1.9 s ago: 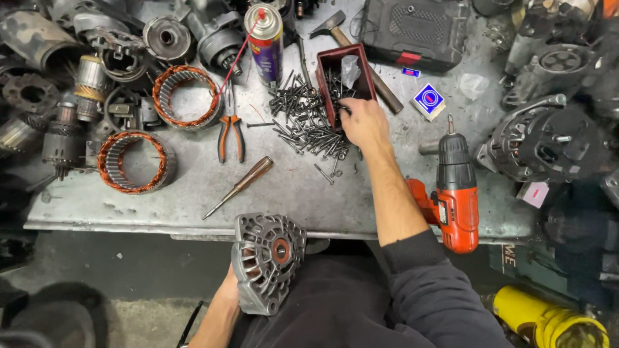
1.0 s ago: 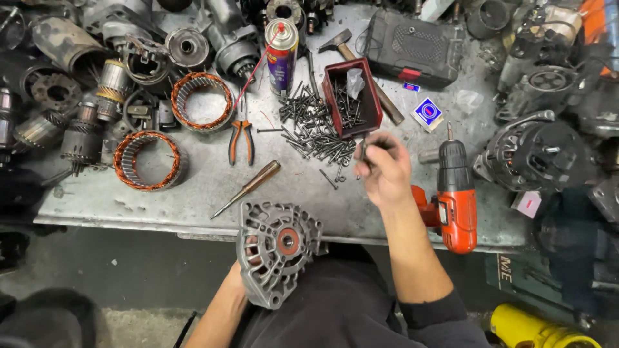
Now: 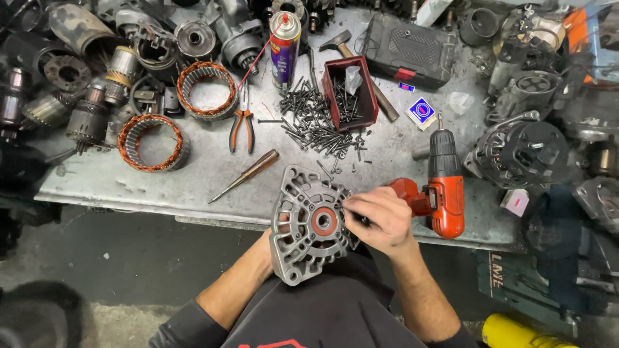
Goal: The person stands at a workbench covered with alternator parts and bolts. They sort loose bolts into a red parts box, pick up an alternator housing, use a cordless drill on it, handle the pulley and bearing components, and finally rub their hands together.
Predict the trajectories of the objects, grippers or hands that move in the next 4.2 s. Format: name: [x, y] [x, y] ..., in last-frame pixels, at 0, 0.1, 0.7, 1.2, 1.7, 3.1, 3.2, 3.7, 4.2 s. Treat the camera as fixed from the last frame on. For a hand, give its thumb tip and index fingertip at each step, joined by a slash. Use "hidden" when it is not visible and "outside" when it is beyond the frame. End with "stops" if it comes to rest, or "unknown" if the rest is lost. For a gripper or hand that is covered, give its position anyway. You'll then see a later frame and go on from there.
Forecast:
silver alternator housing with orange bearing: [311, 226] [313, 226] [318, 216] [305, 218] [316, 231] [319, 248] stops
orange cordless drill: [443, 189] [443, 189] [443, 189] [440, 191] [447, 277] [455, 281] [455, 281] [457, 291] [455, 290]
left hand: [304, 208]/[325, 211] [305, 207]/[326, 209] [292, 166]/[307, 167] [304, 165]/[319, 163] [292, 196]/[306, 191] [315, 255]/[332, 227] [315, 256]/[333, 228] stops
right hand: [344, 209]/[349, 202] [344, 212]/[347, 205] [470, 225]/[482, 209] [416, 199]/[426, 186] [437, 306]/[433, 279] [446, 312]/[436, 274] [444, 313]/[435, 275] [449, 324]/[443, 291] [448, 325]/[442, 292]

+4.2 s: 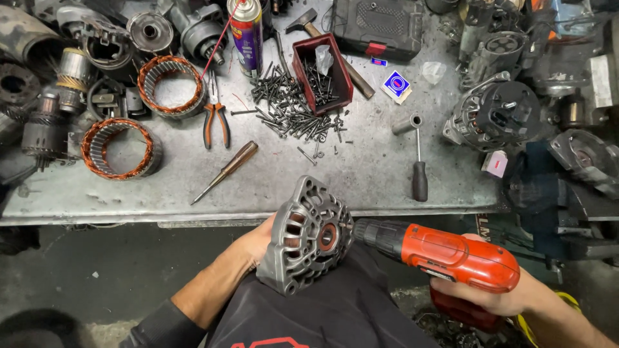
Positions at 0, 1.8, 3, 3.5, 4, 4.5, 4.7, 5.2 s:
silver alternator housing with orange bearing: [308, 236] [290, 206] [403, 196] [393, 210] [385, 224] stops
orange cordless drill: [443, 254] outside [438, 9] stops
brown-handled screwdriver: [227, 170] [227, 170] [227, 170] [227, 170] [237, 153] [422, 178] [414, 186] [404, 187]
left hand: [306, 246]/[319, 213] [255, 232]/[268, 220] [348, 181]/[339, 186] [266, 170]/[247, 163] [237, 158]/[227, 153] [399, 198]/[401, 185] [401, 198]/[401, 187] [384, 193]/[386, 184]
right hand: [440, 288]/[431, 258] outside [363, 211]/[351, 218] [360, 213]/[356, 212] [378, 227]/[397, 223] [418, 164]/[410, 164] [447, 167]/[418, 182] [418, 170]/[401, 184]

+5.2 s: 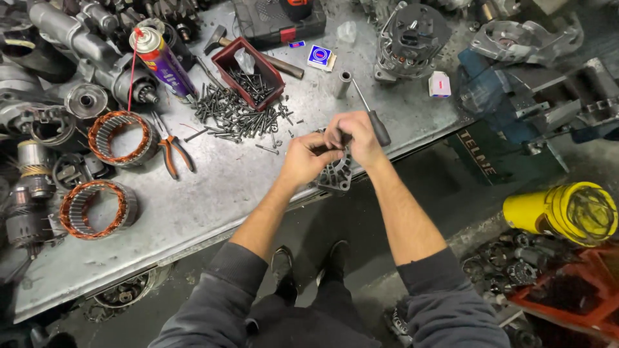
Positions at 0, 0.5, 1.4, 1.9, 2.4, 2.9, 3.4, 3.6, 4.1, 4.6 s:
silver alternator housing with orange bearing: [335, 170] [335, 170] [327, 161] [322, 167] [321, 166] [324, 165] [326, 160] [321, 155] stops
brown-handled screwdriver: [343, 138] hidden hidden hidden hidden hidden hidden hidden [343, 236] [345, 147]
left hand: [336, 154]/[335, 145] [361, 124]/[362, 115] [332, 187]/[309, 140] [328, 192]/[305, 144] [328, 192]/[304, 144] [331, 192]/[307, 142] [328, 183]/[303, 136] [345, 196]/[333, 157] [356, 212]/[367, 179] [344, 175]/[342, 165]
right hand: [348, 118]/[343, 138] [326, 128]/[333, 129] [335, 144]/[342, 131] [341, 158]/[351, 153] [326, 152]/[334, 142] [345, 154]/[349, 148] [321, 149]/[324, 156] [364, 154]/[354, 159] [423, 138]/[408, 149] [344, 151]/[347, 117]

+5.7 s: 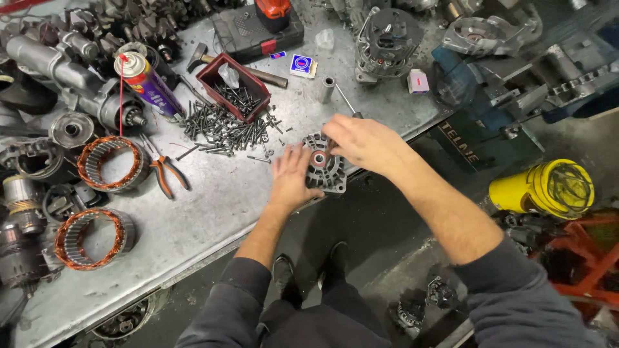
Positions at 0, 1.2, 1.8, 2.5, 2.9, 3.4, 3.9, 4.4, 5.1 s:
silver alternator housing with orange bearing: [322, 166] [314, 168] [313, 166] [305, 139] stops
left hand: [320, 196]/[313, 150] [318, 198]/[297, 150] [319, 198]/[299, 150] [369, 145]/[363, 128] [376, 158]/[377, 132] [378, 161]/[369, 153] [379, 147]/[366, 119] [358, 181]/[367, 162] [371, 145]/[362, 117]
right hand: [333, 151]/[330, 130] [324, 152]/[331, 144] [326, 161]/[326, 156] [330, 149]/[321, 150] [340, 151]/[346, 155] [341, 165]/[331, 167] [345, 158]/[336, 155] [349, 165]/[341, 159] [346, 159]/[327, 149]

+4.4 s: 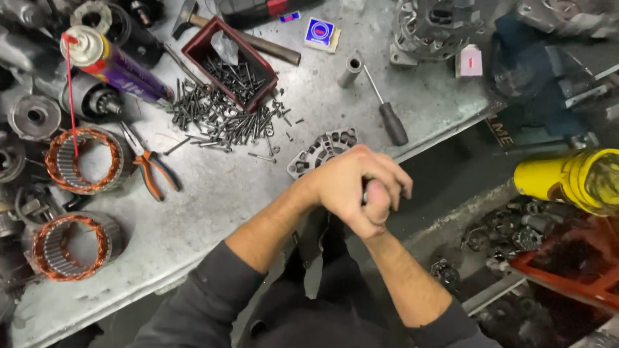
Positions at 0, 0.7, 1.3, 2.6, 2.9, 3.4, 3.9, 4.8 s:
silver alternator housing with orange bearing: [321, 152] [321, 152] [321, 152] [321, 152] [321, 152] [321, 181] [323, 186] [332, 182]
brown-handled screwdriver: hidden hidden hidden [378, 181] [369, 170] [333, 161] hidden hidden
left hand: [377, 228]/[391, 207] [400, 192]/[392, 152] [391, 224]/[400, 207] [318, 186]/[331, 175] [281, 170]/[291, 167] [310, 202]/[303, 173] [307, 199]/[305, 175] [355, 153]/[353, 137]
right hand: [367, 181]/[358, 174] [365, 183]/[343, 166] [358, 199]/[364, 199] [448, 157]/[434, 168] [437, 129]/[414, 156] [350, 125]/[353, 148] [326, 166]/[333, 172] [333, 135]/[335, 136]

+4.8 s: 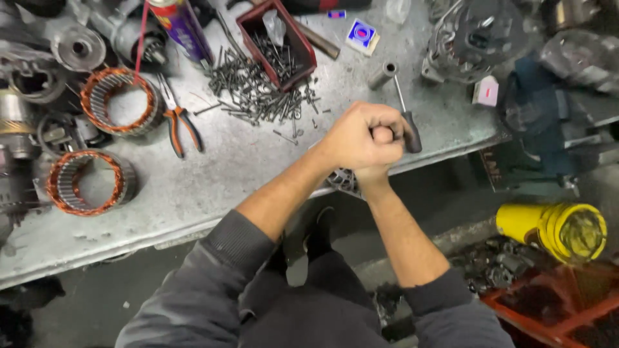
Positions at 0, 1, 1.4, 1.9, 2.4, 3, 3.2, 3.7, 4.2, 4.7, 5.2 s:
brown-handled screwdriver: hidden hidden [384, 120] [377, 136] hidden hidden hidden hidden hidden hidden hidden
left hand: [395, 151]/[395, 137] [394, 165]/[385, 162] [367, 116]/[386, 112] [375, 113]/[382, 108] [395, 143]/[392, 127] [400, 143]/[405, 125] [403, 137]/[399, 126] [399, 135]/[391, 120] [407, 144]/[412, 130] [391, 131]/[396, 133] [408, 140]/[396, 145]
right hand: [366, 136]/[366, 138] [364, 152]/[359, 149] [412, 94]/[398, 118] [393, 105]/[383, 114] [365, 111]/[359, 103] [386, 94]/[379, 93] [382, 94]/[381, 86] [359, 108]/[353, 114] [398, 91]/[387, 91] [388, 115]/[363, 108] [419, 110]/[400, 94]

